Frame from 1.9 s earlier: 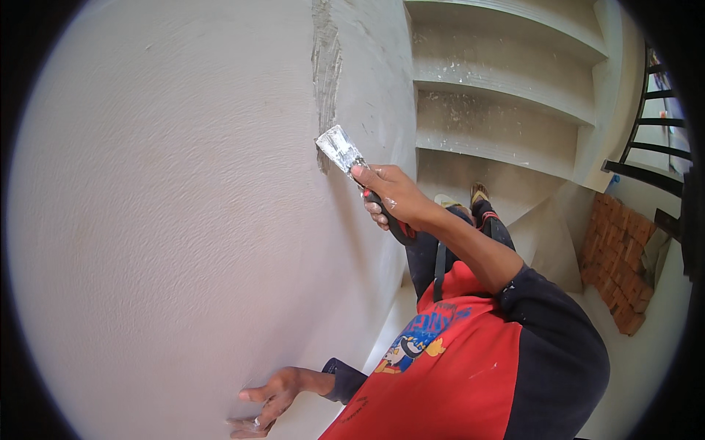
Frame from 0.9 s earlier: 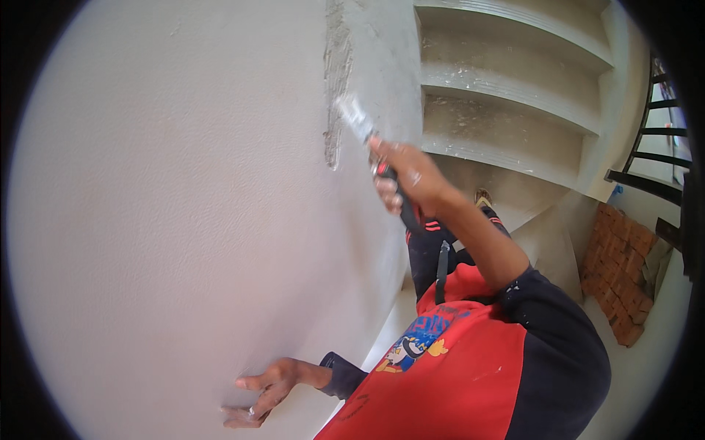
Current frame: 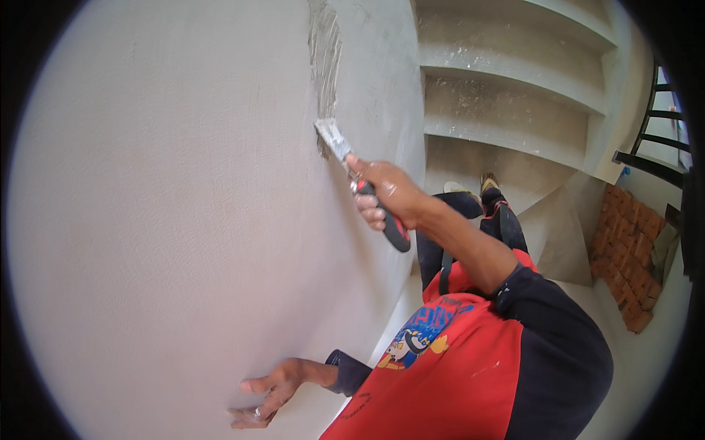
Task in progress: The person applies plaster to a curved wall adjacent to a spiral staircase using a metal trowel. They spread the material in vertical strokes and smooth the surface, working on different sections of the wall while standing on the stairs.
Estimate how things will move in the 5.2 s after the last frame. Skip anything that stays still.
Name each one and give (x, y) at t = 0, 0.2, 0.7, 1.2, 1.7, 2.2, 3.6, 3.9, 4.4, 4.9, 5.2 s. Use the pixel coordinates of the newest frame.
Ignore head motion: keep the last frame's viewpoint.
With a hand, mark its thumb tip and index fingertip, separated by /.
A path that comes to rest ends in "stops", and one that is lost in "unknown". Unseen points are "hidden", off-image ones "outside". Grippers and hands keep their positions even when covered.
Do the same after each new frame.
metal putty knife with black and red handle: (360, 183) (386, 123) (370, 166) (373, 169) (371, 174) (365, 170) (392, 116) (365, 168) (365, 162) (381, 145) (376, 158)
right hand: (356, 145)/(365, 179) (383, 93)/(386, 126) (358, 147)/(375, 170) (361, 150)/(377, 178) (364, 141)/(376, 177) (355, 151)/(370, 182) (385, 87)/(381, 123) (356, 145)/(371, 174) (354, 137)/(370, 171) (370, 123)/(382, 153) (368, 148)/(380, 173)

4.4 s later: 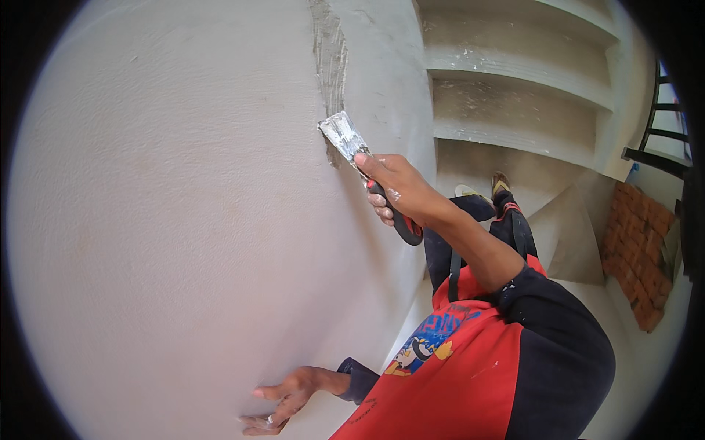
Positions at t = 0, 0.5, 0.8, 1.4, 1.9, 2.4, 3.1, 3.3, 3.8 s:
metal putty knife with black and red handle: (369, 178) (383, 160) (381, 173) (383, 174) (379, 179) (385, 189) (370, 186) (370, 183) (390, 168)
right hand: (356, 155)/(374, 186) (371, 140)/(385, 168) (372, 164)/(385, 187) (372, 169)/(385, 189) (368, 174)/(381, 195) (369, 166)/(386, 195) (360, 173)/(376, 198) (359, 169)/(372, 194) (380, 148)/(392, 178)

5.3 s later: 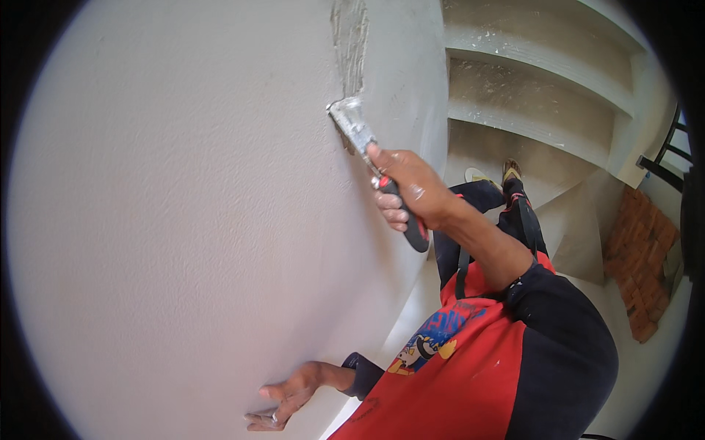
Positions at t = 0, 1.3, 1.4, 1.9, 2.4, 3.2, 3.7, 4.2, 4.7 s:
metal putty knife with black and red handle: (379, 176) (379, 183) (379, 183) (428, 42) (387, 166) (380, 184) (378, 150) (377, 172) (379, 171)
left hand: (256, 394)/(245, 417) (257, 392)/(246, 415) (258, 394)/(246, 417) (253, 378)/(243, 402) (253, 382)/(243, 402) (259, 389)/(248, 409) (253, 365)/(241, 388) (254, 369)/(244, 395) (262, 372)/(250, 393)
right hand: (380, 134)/(385, 176) (369, 158)/(384, 188) (368, 159)/(384, 188) outside/(412, 27) (373, 147)/(393, 173) (368, 156)/(385, 185) (366, 121)/(377, 151) (363, 141)/(382, 169) (367, 139)/(378, 169)

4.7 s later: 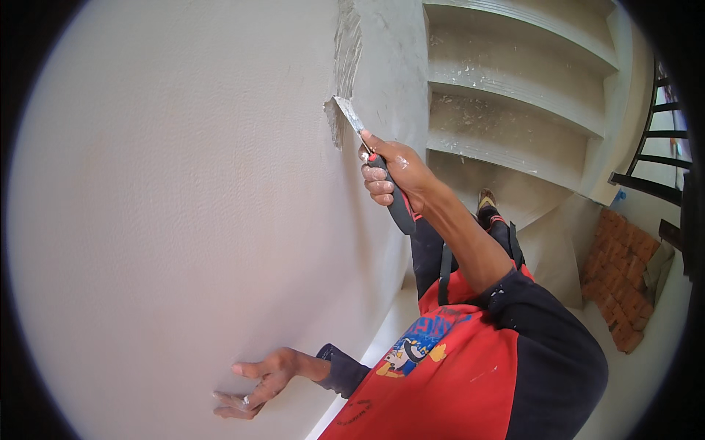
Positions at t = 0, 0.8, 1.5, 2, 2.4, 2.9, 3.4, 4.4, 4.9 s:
metal putty knife with black and red handle: (372, 162) (380, 167) (375, 163) (379, 150) (377, 155) (376, 155) (376, 154) (385, 181) (480, 192)
left hand: (230, 367)/(213, 392) (227, 383)/(214, 405) (219, 346)/(206, 375) (219, 354)/(206, 383) (221, 375)/(209, 399) (223, 386)/(212, 411) (218, 393)/(211, 415) (216, 361)/(205, 390) (209, 343)/(202, 371)
right hand: (365, 131)/(372, 161) (370, 133)/(375, 165) (368, 152)/(381, 175) (368, 146)/(385, 165) (367, 152)/(381, 172) (367, 153)/(379, 169) (370, 156)/(382, 167) (375, 172)/(386, 193) (475, 191)/(477, 182)

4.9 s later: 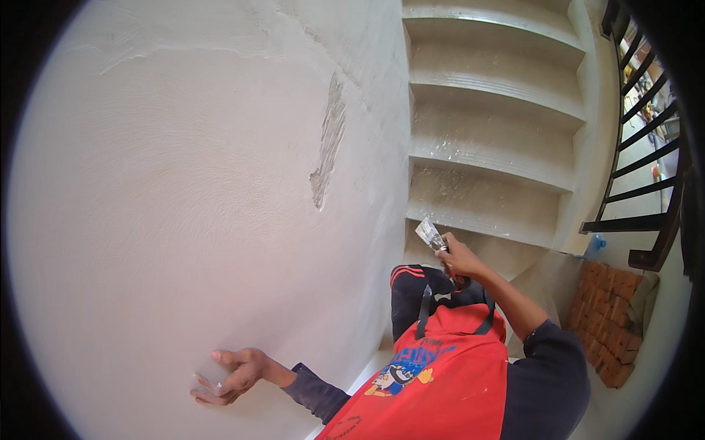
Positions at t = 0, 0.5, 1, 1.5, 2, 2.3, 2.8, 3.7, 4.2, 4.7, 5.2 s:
metal putty knife with black and red handle: (443, 253) (451, 263) (425, 270) (396, 288) (425, 278) (475, 255) (527, 211) (466, 221) (436, 198) (414, 189) (408, 194)
left hand: (209, 353)/(198, 376) (217, 337)/(197, 362) (234, 345)/(214, 350) (244, 346)/(226, 347) (255, 376)/(211, 377) unknown
right hand: (438, 253)/(440, 245) (447, 265)/(448, 257) (419, 270)/(425, 268) (393, 293)/(396, 290) (421, 281)/(423, 281) (472, 259)/(474, 256) (526, 212)/(524, 214) (467, 215)/(463, 226) (442, 204)/(438, 195) (416, 194)/(415, 186) (410, 199)/(413, 197)

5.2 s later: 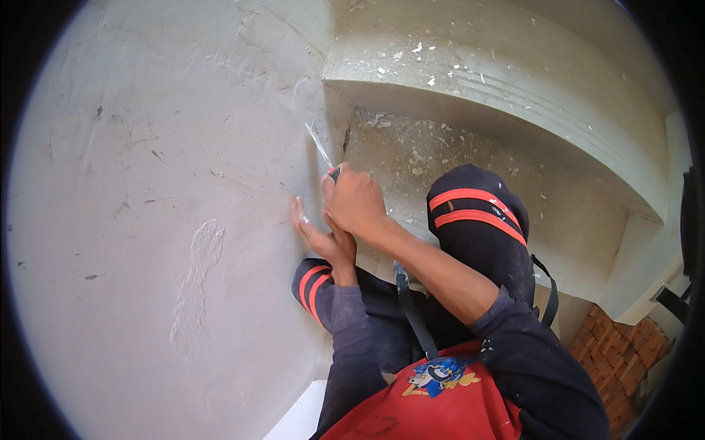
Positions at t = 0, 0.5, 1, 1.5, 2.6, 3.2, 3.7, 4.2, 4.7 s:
metal putty knife with black and red handle: (332, 168) (324, 171) (333, 172) (339, 170) (337, 161) (331, 161) (330, 152) (331, 160) (333, 145)
left hand: (326, 208)/(296, 199) (309, 206)/(315, 186) (316, 198)/(319, 184) (327, 196)/(330, 184) (331, 159)/(327, 160) (329, 156)/(323, 161) (326, 148)/(321, 156) (329, 156)/(324, 162) (333, 144)/(328, 150)
right hand: (331, 180)/(345, 174) (318, 190)/(334, 185) (330, 187)/(345, 185) (336, 191)/(352, 181) (336, 192)/(345, 157) (336, 192)/(340, 162) (329, 181)/(335, 153) (335, 193)/(336, 160) (334, 176)/(336, 146)

